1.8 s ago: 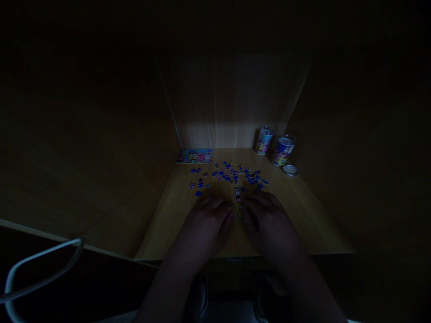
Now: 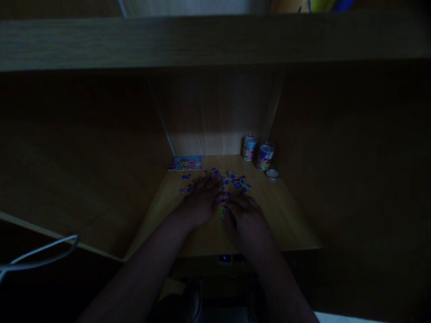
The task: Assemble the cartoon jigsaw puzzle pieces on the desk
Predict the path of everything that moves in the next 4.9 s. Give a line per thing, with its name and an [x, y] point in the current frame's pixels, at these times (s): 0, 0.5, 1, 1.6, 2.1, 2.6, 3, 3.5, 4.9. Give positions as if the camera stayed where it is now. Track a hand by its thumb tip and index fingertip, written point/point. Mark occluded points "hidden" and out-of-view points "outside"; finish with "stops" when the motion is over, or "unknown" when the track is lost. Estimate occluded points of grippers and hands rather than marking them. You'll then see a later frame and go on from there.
left hand: [220, 196]/[222, 183] [215, 190]/[208, 176] [217, 192]/[217, 177] [209, 207]/[206, 200] [203, 205]/[205, 204] [199, 206]/[207, 202] [205, 207]/[207, 209] [207, 210]/[209, 210] [209, 210]/[211, 213]

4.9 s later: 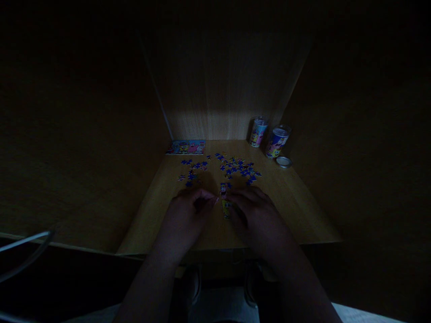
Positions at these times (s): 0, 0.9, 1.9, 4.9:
left hand: [214, 200]/[216, 203] [215, 201]/[217, 205] [220, 205]/[222, 210] unknown

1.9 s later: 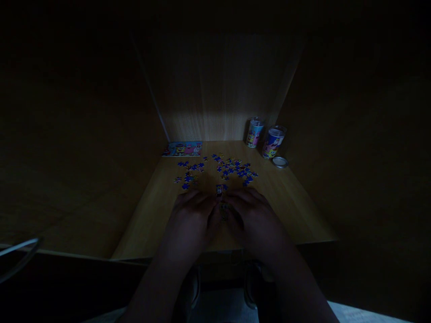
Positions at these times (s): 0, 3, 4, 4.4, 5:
right hand: [228, 212]/[219, 200] [230, 210]/[217, 202] [244, 196]/[241, 188] [240, 198]/[236, 195] [240, 197]/[237, 193]

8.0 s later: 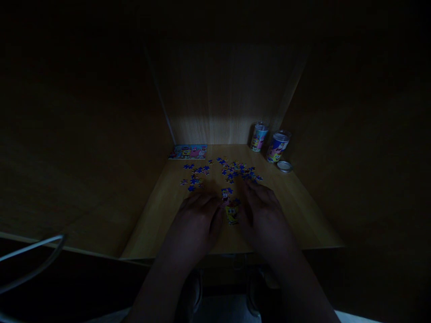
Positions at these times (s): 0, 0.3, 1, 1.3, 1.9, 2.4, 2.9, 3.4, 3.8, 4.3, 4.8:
blue jigsaw piece: [191, 166] [191, 166] [191, 166] [191, 166] [191, 166] [191, 166] [191, 166] [191, 166] [191, 166] [191, 166] [214, 199]
left hand: [222, 210]/[226, 207] [222, 210]/[226, 207] [222, 213]/[229, 207] [222, 213]/[230, 207] [222, 213]/[230, 207] [219, 208]/[225, 203] [195, 175]/[196, 170] [170, 187]/[175, 185] [186, 217]/[190, 221] [197, 197]/[206, 193] [211, 200]/[218, 198]
right hand: [242, 206]/[240, 183] [242, 206]/[241, 182] [242, 206]/[240, 184] [241, 206]/[239, 186] [242, 206]/[239, 188] [242, 205]/[237, 189] [240, 205]/[237, 192] [240, 205]/[237, 193] [240, 205]/[237, 195] [240, 206]/[235, 197] [236, 213]/[224, 208]

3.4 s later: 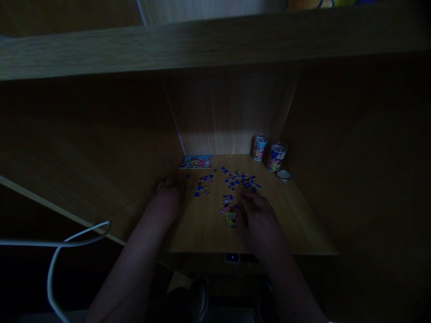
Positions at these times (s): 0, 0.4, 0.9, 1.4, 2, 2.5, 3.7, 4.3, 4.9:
blue jigsaw piece: [198, 175] [198, 175] [198, 175] [216, 204] [216, 204] [220, 203] stops
left hand: [180, 192]/[185, 190] [193, 218]/[196, 222] [202, 202]/[210, 198] [214, 205]/[221, 203] [215, 205]/[217, 203] [216, 204]/[217, 207] [219, 205]/[223, 206] stops
right hand: [239, 210]/[238, 199] [240, 210]/[238, 201] [239, 211]/[235, 203] [236, 217]/[225, 212] [234, 218]/[225, 213] [234, 218]/[226, 214] [234, 218]/[226, 213] [235, 219]/[226, 213] [232, 221]/[220, 212]

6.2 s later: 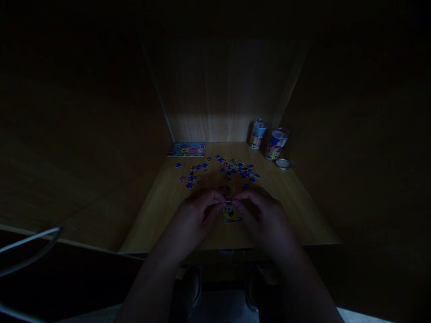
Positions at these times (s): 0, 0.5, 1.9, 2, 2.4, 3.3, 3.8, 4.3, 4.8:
blue jigsaw piece: [228, 202] [238, 196] [236, 201] [235, 202] [233, 205] hidden hidden hidden hidden
partly assembled cartoon puzzle section: [230, 208] [231, 209] [236, 218] [236, 218] [235, 218] [232, 213] [230, 209] stops
left hand: [222, 205]/[225, 207] [226, 210]/[228, 203] [233, 226]/[234, 217] [233, 226]/[234, 217] [232, 226]/[234, 217] [230, 219]/[233, 215] [227, 211]/[233, 210] stops
right hand: [235, 202]/[233, 204] [242, 199]/[242, 202] [242, 203]/[237, 204] [242, 203]/[236, 204] [239, 204]/[235, 207] [234, 204]/[229, 203] [232, 205]/[226, 203] [232, 206]/[225, 199] [232, 206]/[224, 200]

